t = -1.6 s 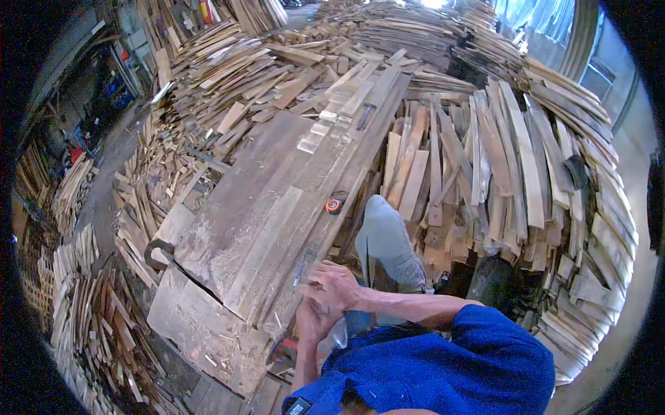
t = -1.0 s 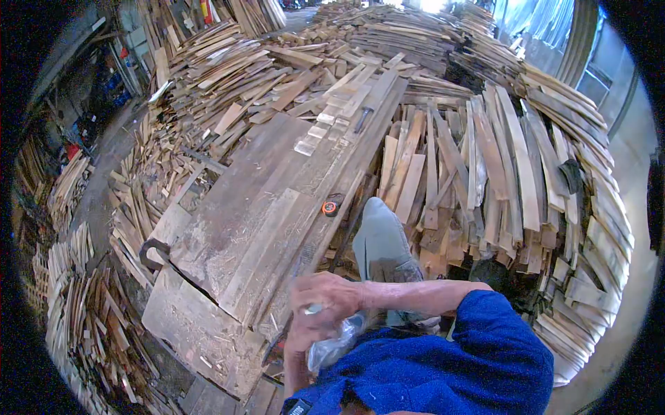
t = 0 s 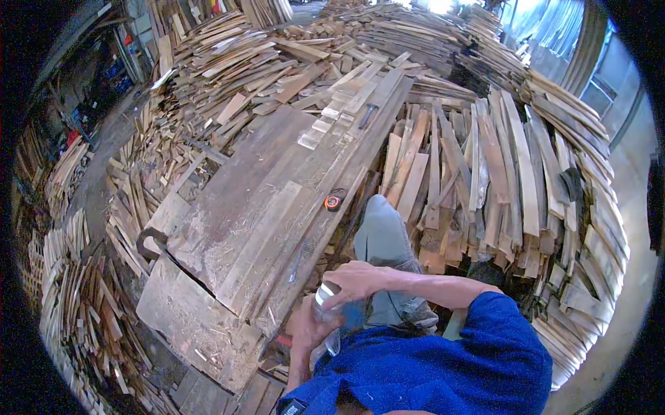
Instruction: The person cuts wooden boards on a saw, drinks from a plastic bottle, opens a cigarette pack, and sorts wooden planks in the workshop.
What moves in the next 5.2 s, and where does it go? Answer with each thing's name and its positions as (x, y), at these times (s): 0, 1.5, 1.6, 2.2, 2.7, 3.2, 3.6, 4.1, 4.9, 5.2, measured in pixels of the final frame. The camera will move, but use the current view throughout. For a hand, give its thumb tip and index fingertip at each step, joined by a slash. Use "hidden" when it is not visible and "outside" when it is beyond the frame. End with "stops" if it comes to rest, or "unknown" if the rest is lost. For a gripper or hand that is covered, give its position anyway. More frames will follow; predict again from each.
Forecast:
clear plastic bottle in a thin plastic bag: (327, 315) (235, 362) (233, 364) (200, 364) (225, 411) outside outside outside outside (260, 359)
silver bottle cap: (327, 294) (320, 250) (319, 251) (310, 253) (307, 256) (311, 259) (315, 261) stops
left hand: (342, 321)/(323, 298) (255, 351)/(233, 348) (256, 352)/(229, 348) (211, 347)/(194, 340) (227, 385)/(218, 367) outside/(227, 387) outside/(250, 401) outside/(257, 397) outside/(264, 390) (287, 354)/(271, 318)
right hand: (332, 304)/(320, 282) (314, 251)/(317, 247) (312, 253)/(315, 248) (303, 256)/(305, 248) (300, 259)/(302, 250) (305, 265)/(305, 255) (310, 266)/(310, 255) (310, 269)/(310, 257) (311, 265)/(311, 255) (314, 263)/(314, 253)

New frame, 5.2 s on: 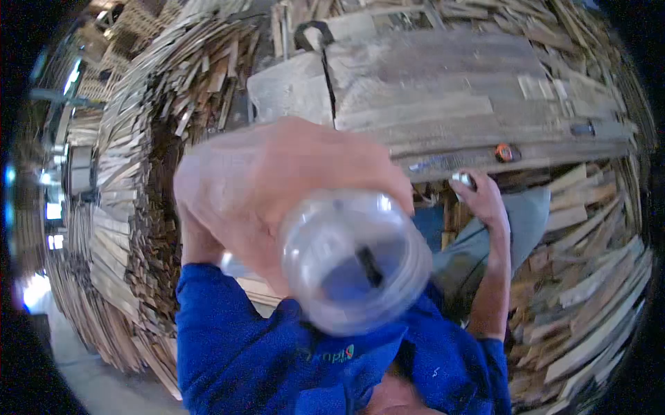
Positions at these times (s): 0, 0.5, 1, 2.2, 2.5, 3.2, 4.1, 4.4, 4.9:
clear plastic bottle in a thin plastic bag: (353, 259) (335, 179) (397, 198) (398, 250) (398, 246) (403, 248) (399, 248) (394, 250) (382, 267)
silver bottle cap: (462, 184) (461, 185) (466, 181) (415, 245) (428, 249) (425, 248) (420, 250) (412, 247) (396, 270)
left hand: (406, 304)/(420, 220) (339, 217)/(358, 125) (392, 228)/(404, 172) (392, 269)/(413, 241) (396, 266)/(406, 238) (400, 269)/(411, 238) (399, 269)/(411, 245) (395, 273)/(405, 247) (388, 274)/(403, 243)
right hand: (457, 184)/(464, 175) (454, 184)/(462, 176) (460, 194)/(467, 170) (411, 247)/(423, 229) (418, 261)/(431, 220) (423, 253)/(435, 225) (409, 263)/(424, 233) (401, 253)/(418, 245) (390, 276)/(414, 252)

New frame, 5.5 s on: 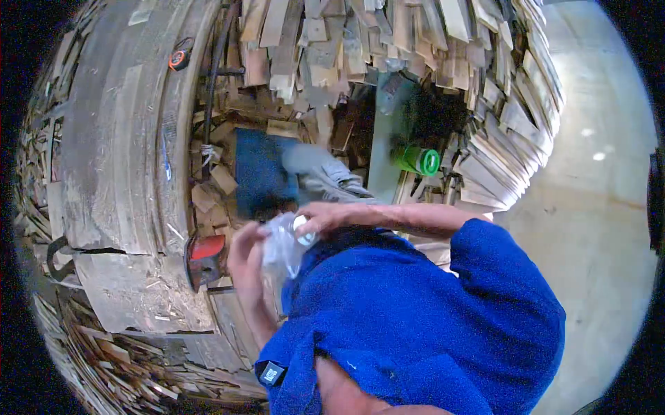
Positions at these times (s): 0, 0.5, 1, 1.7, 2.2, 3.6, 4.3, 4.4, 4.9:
clear plastic bottle in a thin plastic bag: (289, 239) (401, 129) (414, 113) (410, 107) hidden hidden hidden hidden hidden
left hand: (258, 241)/(255, 225) (297, 337)/(307, 308) (323, 261)/(331, 248) (357, 185)/(348, 198) (362, 180)/(354, 182) (344, 341)/(335, 324) (351, 362)/(347, 351) (358, 365)/(354, 355) (367, 311)/(356, 303)
right hand: (302, 238)/(297, 230) (406, 134)/(411, 133) (421, 115)/(430, 113) (421, 102)/(429, 100) (408, 111)/(412, 108) (372, 387)/(359, 382) (370, 392)/(357, 393) (371, 400)/(360, 402) (373, 340)/(367, 344)

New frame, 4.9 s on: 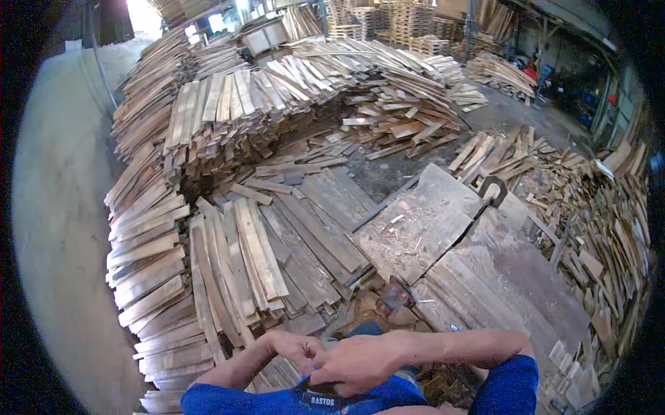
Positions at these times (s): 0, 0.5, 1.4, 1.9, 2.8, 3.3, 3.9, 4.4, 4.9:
small red foil packet: hidden hidden hidden (341, 347) (384, 342) (380, 342) (383, 353) (365, 365) (318, 348)
left hand: (311, 376)/(319, 375) (295, 407)/(311, 402) (315, 396)/(327, 391) (325, 380)/(332, 374) (379, 338)/(385, 337) (375, 337)/(380, 334) (383, 352)/(384, 347) (363, 359)/(361, 357) (309, 344)/(310, 342)
right hand: (336, 389)/(328, 379) (316, 408)/(313, 400) (339, 401)/(328, 392) (356, 331)/(356, 328) (394, 341)/(391, 341) (390, 339)/(387, 341) (391, 347)/(392, 347) (371, 356)/(374, 357) (314, 339)/(318, 337)

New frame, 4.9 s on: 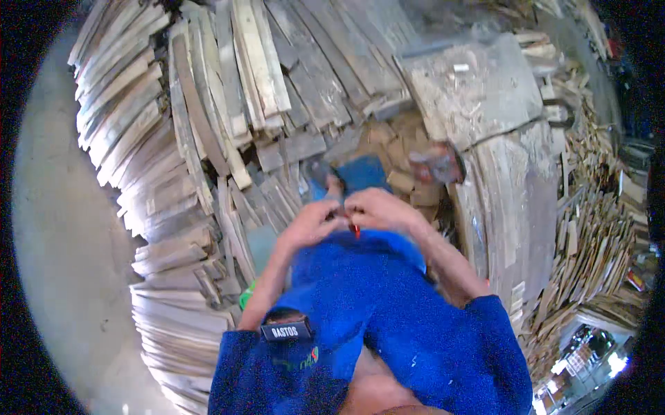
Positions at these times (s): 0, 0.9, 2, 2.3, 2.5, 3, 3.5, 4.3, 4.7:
small red foil packet: (355, 227) hidden hidden hidden hidden hidden hidden outside outside
left hand: (344, 221)/(343, 214) (302, 137)/(298, 136) outside outside outside outside outside outside outside
right hand: (354, 215)/(356, 210) (306, 133)/(309, 134) outside outside outside outside outside outside outside

